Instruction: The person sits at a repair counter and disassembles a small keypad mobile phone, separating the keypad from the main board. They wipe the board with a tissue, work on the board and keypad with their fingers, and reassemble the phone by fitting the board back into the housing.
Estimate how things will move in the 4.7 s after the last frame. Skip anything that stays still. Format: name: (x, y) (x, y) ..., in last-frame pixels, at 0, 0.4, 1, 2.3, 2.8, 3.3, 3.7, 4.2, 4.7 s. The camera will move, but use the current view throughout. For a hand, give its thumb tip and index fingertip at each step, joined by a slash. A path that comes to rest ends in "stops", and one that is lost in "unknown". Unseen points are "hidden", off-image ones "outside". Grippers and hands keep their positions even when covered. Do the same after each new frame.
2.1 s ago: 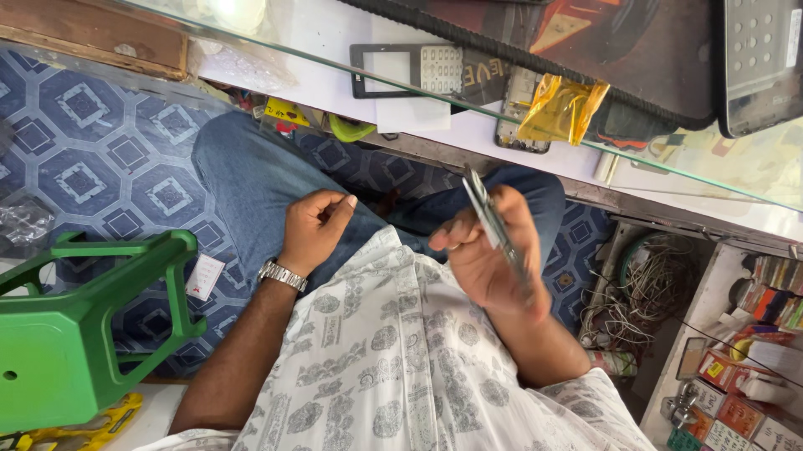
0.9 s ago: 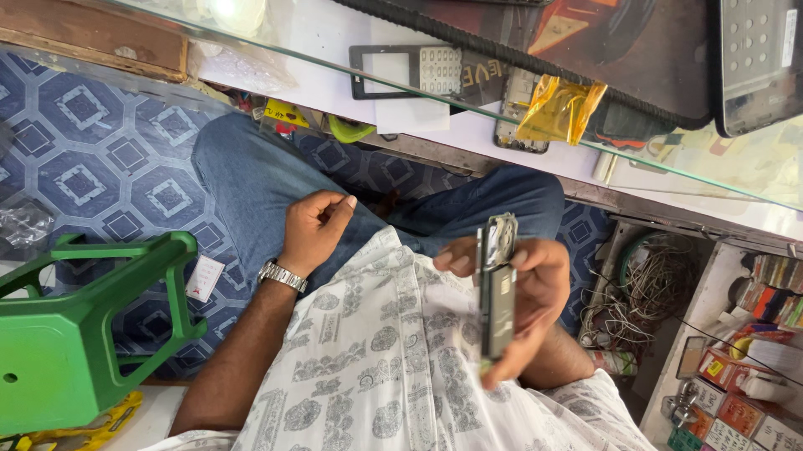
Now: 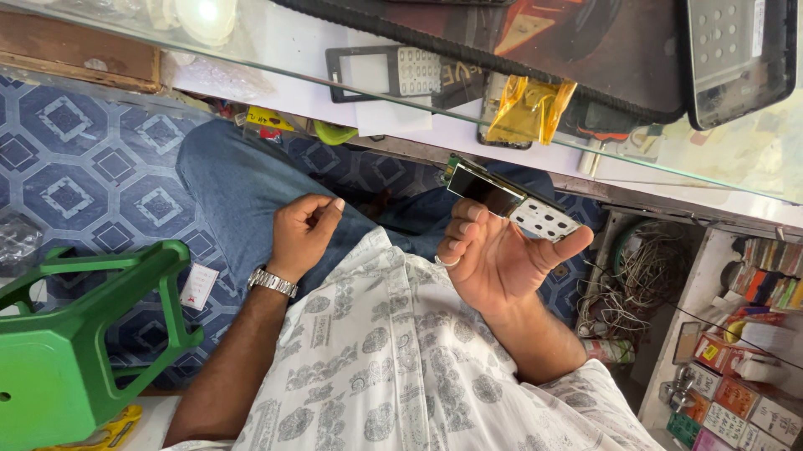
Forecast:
keypad phone main board with screen: (509, 200) (515, 195) (515, 196) hidden (505, 190) (449, 236) (423, 236) stops
black phone battery: hidden hidden hidden hidden hidden (449, 249) (411, 255) stops
left hand: (341, 204)/(339, 208) (346, 203)/(344, 206) (346, 203)/(344, 206) (341, 198)/(340, 201) (339, 198)/(338, 201) (375, 230)/(392, 212) (385, 238)/(421, 192) (386, 244)/(422, 202) (400, 249)/(418, 201)

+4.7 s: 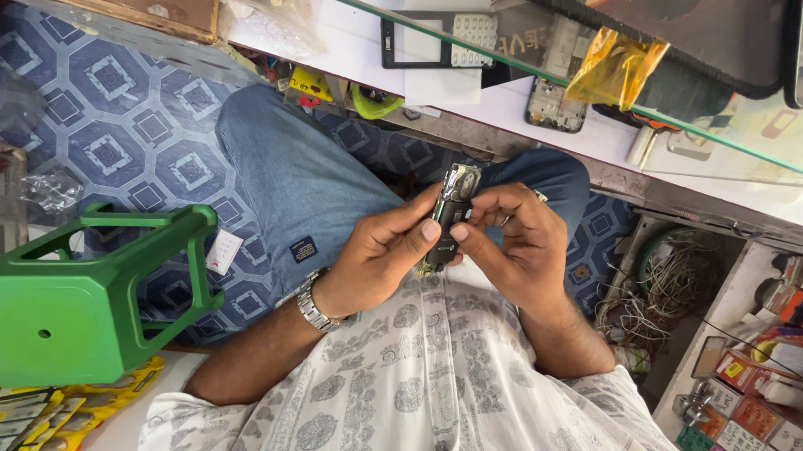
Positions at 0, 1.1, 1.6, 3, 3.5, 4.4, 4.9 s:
keypad phone main board with screen: (449, 218) (411, 226) (401, 232) (544, 297) (538, 292) (539, 274) (541, 260)
black phone battery: (448, 234) (516, 141) (499, 100) stops
left hand: (432, 229)/(454, 184) (390, 227)/(414, 193) (378, 234)/(404, 195) (502, 364)/(524, 355) (505, 357)/(521, 356) (489, 332)/(503, 318) (491, 314)/(501, 299)
right hand: (458, 230)/(477, 202) (510, 173)/(517, 175) (482, 167)/(484, 148) (604, 258)/(549, 234) (590, 246)/(534, 229) (594, 247)/(549, 225) (606, 234)/(548, 216)

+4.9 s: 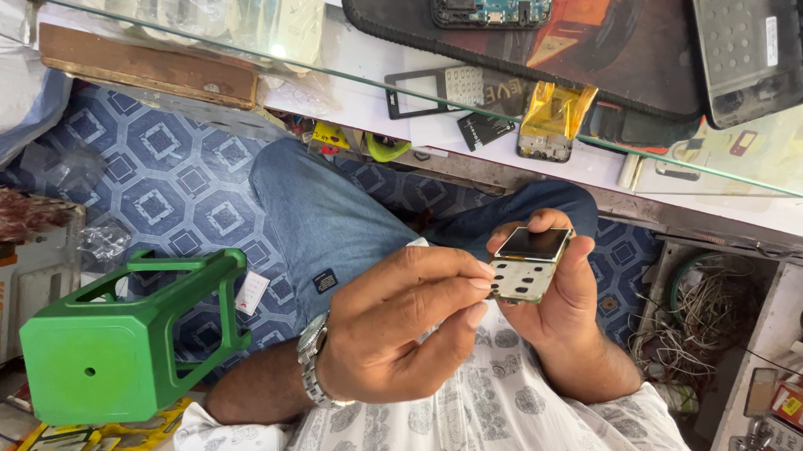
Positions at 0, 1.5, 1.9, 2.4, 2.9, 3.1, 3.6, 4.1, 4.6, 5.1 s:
keypad phone main board with screen: (526, 263) (537, 292) (528, 311) (517, 301) (495, 249) (480, 220) (464, 218) (471, 255) (460, 266) (452, 255)
left hand: (474, 305)/(478, 286) (448, 301)/(462, 283) (425, 357)/(445, 288) (441, 346)/(442, 267) (440, 285)/(429, 227) (435, 263)/(416, 218) (441, 269)/(423, 230) (438, 289)/(430, 229) (446, 288)/(445, 220) (443, 277)/(434, 208)
right hand: (592, 242)/(538, 229) (617, 303)/(575, 259) (576, 339)/(585, 297) (564, 331)/(572, 285) (548, 277)/(566, 187) (532, 248)/(519, 176) (494, 233)/(494, 167) (497, 259)/(487, 204) (494, 269)/(477, 207) (468, 291)/(456, 229)

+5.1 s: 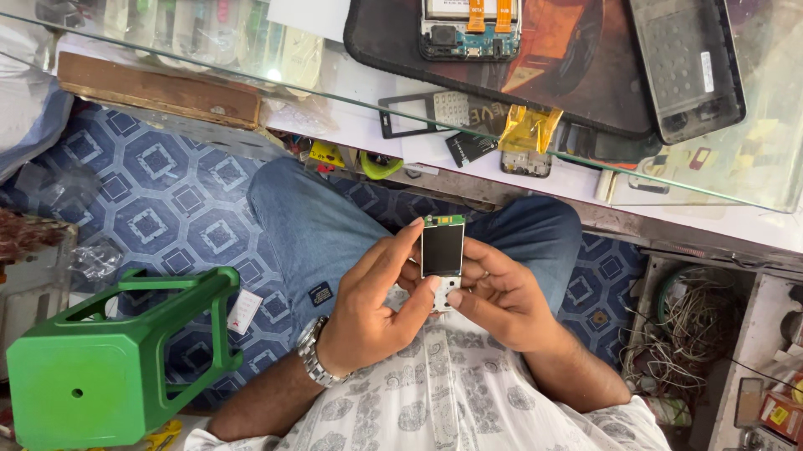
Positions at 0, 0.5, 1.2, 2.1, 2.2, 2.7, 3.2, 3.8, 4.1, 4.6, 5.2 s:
keypad phone main board with screen: (440, 263) (448, 264) (446, 266) (451, 255) (455, 256) (460, 291) (473, 342) (485, 358) (488, 360) (492, 361) (495, 360)
left hand: (432, 284)/(422, 220) (437, 286)/(429, 226) (434, 267)/(423, 241) (436, 286)/(438, 268) (441, 315)/(449, 293) (410, 311)/(404, 261) (439, 359)/(445, 284) (447, 390)/(446, 287) (444, 384)/(444, 289) (448, 385)/(450, 288) (451, 387)/(453, 287)
right hand: (456, 297)/(443, 239) (462, 298)/(451, 238) (460, 302)/(447, 240) (465, 309)/(458, 234) (479, 318)/(466, 234) (494, 355)/(461, 259) (522, 379)/(486, 294) (527, 391)/(482, 313) (527, 396)/(470, 330) (533, 393)/(470, 330) (534, 396)/(474, 329)

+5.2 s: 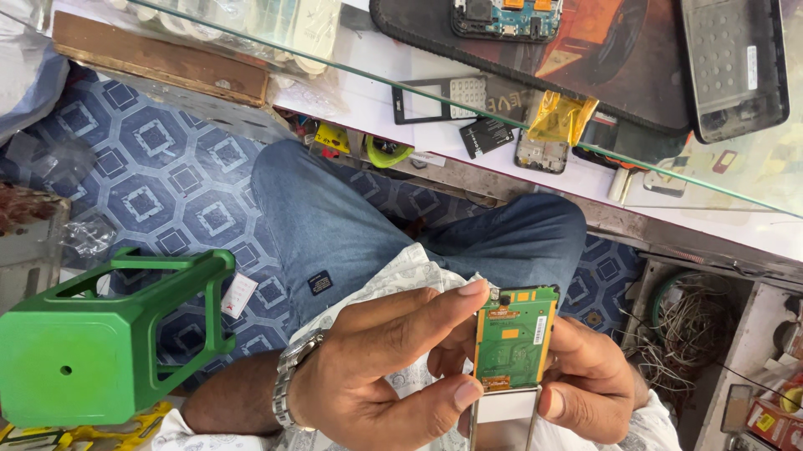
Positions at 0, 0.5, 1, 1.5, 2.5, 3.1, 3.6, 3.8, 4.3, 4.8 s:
keypad phone main board with screen: (511, 365) (514, 365) (513, 364) (553, 376) (542, 397) (531, 397) (524, 391) (524, 381) (505, 333) (493, 267)
left hand: (464, 391)/(476, 286) (467, 390)/(480, 284) (463, 383)/(480, 279) (470, 400)/(489, 309) (464, 444)/(464, 354) (491, 440)/(496, 362) (487, 432)/(486, 360) (489, 418)/(491, 355) (479, 382)/(463, 313) (459, 303)/(453, 242)
right hand: (547, 404)/(484, 330) (550, 401)/(489, 333) (549, 401)/(497, 330) (577, 438)/(533, 305) outside/(565, 358) outside/(554, 362) outside/(550, 347) outside/(556, 331) (535, 394)/(550, 271) (523, 294)/(537, 217)

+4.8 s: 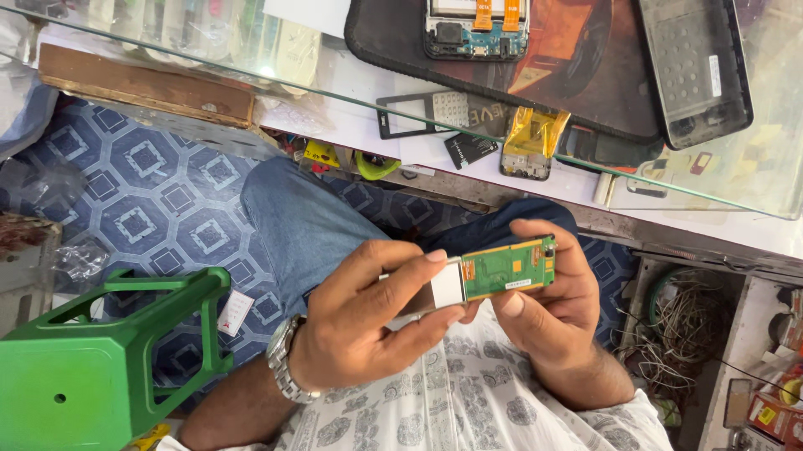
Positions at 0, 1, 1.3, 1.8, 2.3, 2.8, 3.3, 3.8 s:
keypad phone main board with screen: (479, 276) (469, 251) (469, 250) (470, 265) (481, 299) (483, 298) (443, 272) (387, 273)
left hand: (447, 313)/(436, 255) (432, 273)/(436, 225) (431, 276)/(435, 226) (434, 290)/(437, 247) (443, 324)/(449, 278) (443, 327)/(446, 273) (396, 298)/(397, 258) (358, 294)/(353, 260)
right hand: (510, 301)/(520, 224) (508, 268)/(514, 205) (507, 267)/(514, 205) (468, 268)/(468, 252) (468, 309)/(472, 310) (501, 297)/(556, 308) (586, 282)/(597, 276) outside

